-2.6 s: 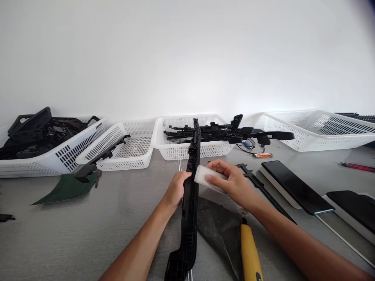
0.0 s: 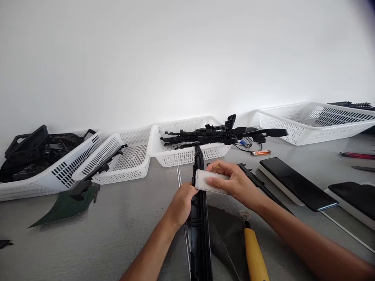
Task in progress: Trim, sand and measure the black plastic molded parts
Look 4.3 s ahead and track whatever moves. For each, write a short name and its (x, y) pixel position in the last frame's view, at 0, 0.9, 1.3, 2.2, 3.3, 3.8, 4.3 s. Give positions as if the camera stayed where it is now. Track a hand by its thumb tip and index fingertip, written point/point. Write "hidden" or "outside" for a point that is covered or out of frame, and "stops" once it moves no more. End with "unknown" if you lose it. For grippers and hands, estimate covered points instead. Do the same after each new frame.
long black plastic molded part: (200, 219) (204, 221) (200, 221) (197, 220) (199, 227) (200, 235) (204, 241)
white and gray sanding block: (212, 182) (214, 182) (216, 177) (215, 179) (214, 175) (215, 182) (219, 183)
left hand: (200, 184)/(198, 196) (213, 196)/(204, 201) (210, 191)/(201, 198) (206, 189)/(196, 195) (197, 173)/(200, 197) (199, 173)/(202, 191) (202, 181)/(202, 197)
right hand: (205, 177)/(207, 174) (206, 178)/(207, 176) (209, 174)/(211, 173) (208, 174)/(210, 173) (207, 173)/(209, 172) (207, 177)/(209, 176) (211, 181)/(213, 179)

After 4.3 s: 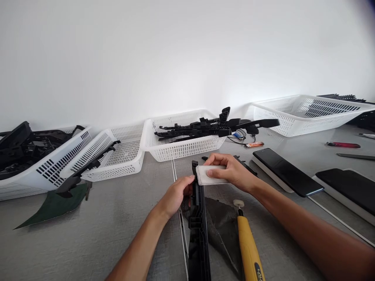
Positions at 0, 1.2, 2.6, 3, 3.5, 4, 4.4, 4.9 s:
long black plastic molded part: (198, 231) (195, 228) (194, 230) (195, 229) (188, 231) (182, 231) (186, 230) (188, 230)
white and gray sanding block: (212, 175) (210, 170) (206, 181) (208, 172) (214, 173) (213, 170) (210, 169) (208, 175)
left hand: (195, 174)/(196, 190) (195, 168)/(200, 175) (192, 167)/(191, 166) (194, 168)/(195, 167) (198, 174)/(200, 173) (199, 174)/(200, 173) (199, 172)/(200, 172) (196, 171)/(197, 170)
right hand: (205, 173)/(207, 171) (201, 169)/(206, 167) (195, 181)/(204, 176) (198, 171)/(206, 169) (204, 169)/(211, 164) (204, 168)/(212, 164) (200, 168)/(209, 166) (197, 177)/(207, 173)

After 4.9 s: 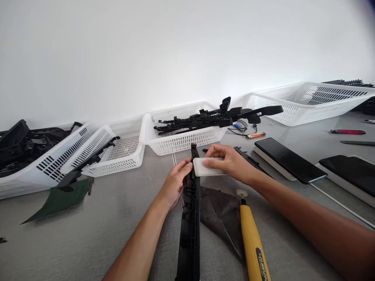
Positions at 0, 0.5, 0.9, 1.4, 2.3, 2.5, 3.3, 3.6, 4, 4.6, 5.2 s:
long black plastic molded part: (190, 220) (192, 219) (184, 219) (186, 219) (187, 221) (189, 220) (190, 218) (192, 218) (194, 217) (198, 214) (195, 216)
white and gray sanding block: (209, 166) (210, 165) (214, 160) (209, 160) (208, 157) (206, 160) (205, 161) (204, 163) (204, 163) (208, 165) (208, 168)
left hand: (197, 162)/(198, 162) (197, 162)/(198, 162) (198, 164)/(198, 164) (195, 160)/(195, 161) (194, 159)/(194, 159) (196, 161)/(196, 161) (190, 158)/(190, 157) (189, 158)/(189, 157) (189, 160)/(193, 155) (195, 159)/(198, 155) (196, 161)/(199, 156)
right hand: (198, 168)/(208, 164) (201, 160)/(211, 160) (204, 157)/(212, 156) (208, 162)/(209, 156) (210, 168)/(200, 161) (207, 168)/(197, 161) (203, 172)/(194, 164) (201, 174)/(193, 167) (204, 170)/(195, 164) (199, 165)/(202, 159) (201, 168)/(204, 162)

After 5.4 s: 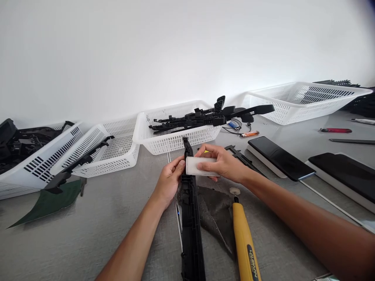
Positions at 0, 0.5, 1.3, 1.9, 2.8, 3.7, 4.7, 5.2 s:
long black plastic molded part: (190, 215) (180, 215) (177, 215) (183, 215) (190, 216) (189, 215) (180, 216) (176, 216)
white and gray sanding block: (202, 166) (200, 166) (202, 165) (197, 171) (197, 174) (196, 169) (193, 166) (196, 163)
left hand: (188, 159)/(191, 153) (185, 157)/(191, 154) (186, 157)/(190, 153) (185, 156)/(190, 153) (186, 157)/(191, 154) (187, 158)/(191, 156) (181, 154)/(186, 154) (181, 154)/(187, 153)
right hand: (193, 168)/(198, 161) (191, 167)/(197, 161) (193, 165)/(199, 159) (188, 172)/(195, 166) (187, 175)/(194, 168) (189, 169)/(191, 167) (194, 172)/(189, 169) (196, 172)/(190, 168)

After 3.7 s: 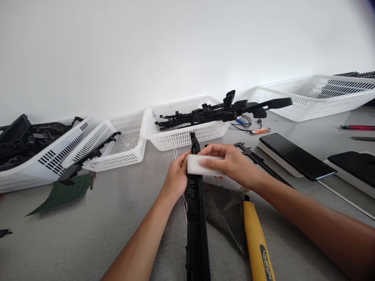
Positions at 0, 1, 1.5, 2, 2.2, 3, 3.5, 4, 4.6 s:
long black plastic molded part: (196, 212) (188, 212) (184, 212) (186, 213) (183, 212) (188, 214) (189, 213) (191, 213) (192, 213)
white and gray sanding block: (205, 165) (202, 162) (205, 159) (201, 163) (204, 161) (204, 162) (202, 172) (206, 167) (207, 184)
left hand: (195, 154)/(199, 152) (190, 150)/(194, 151) (189, 150)/(194, 150) (190, 150)/(194, 152) (190, 149)/(194, 151) (192, 152)/(196, 154) stops
right hand: (198, 165)/(199, 163) (202, 169)/(197, 166) (204, 169)/(198, 164) (201, 170)/(196, 166) (203, 171)/(199, 167) (203, 170)/(194, 163) (204, 179)/(190, 173) (207, 176)/(192, 171) (211, 184)/(202, 184)

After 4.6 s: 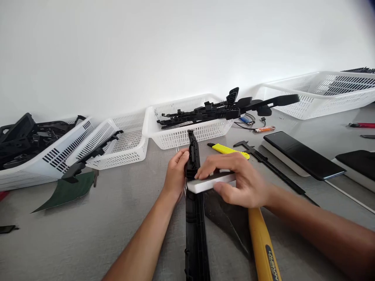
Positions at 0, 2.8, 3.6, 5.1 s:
long black plastic molded part: (195, 211) (205, 200) (209, 196) (202, 193)
white and gray sanding block: (210, 182) (202, 165) (206, 157) (208, 158)
left hand: (192, 150)/(194, 151) (186, 157)/(190, 157) (195, 156)/(196, 165) (183, 147)/(190, 161)
right hand: (214, 182)/(205, 181) (199, 153)/(202, 147) (203, 150)/(204, 145) (204, 149)/(204, 140)

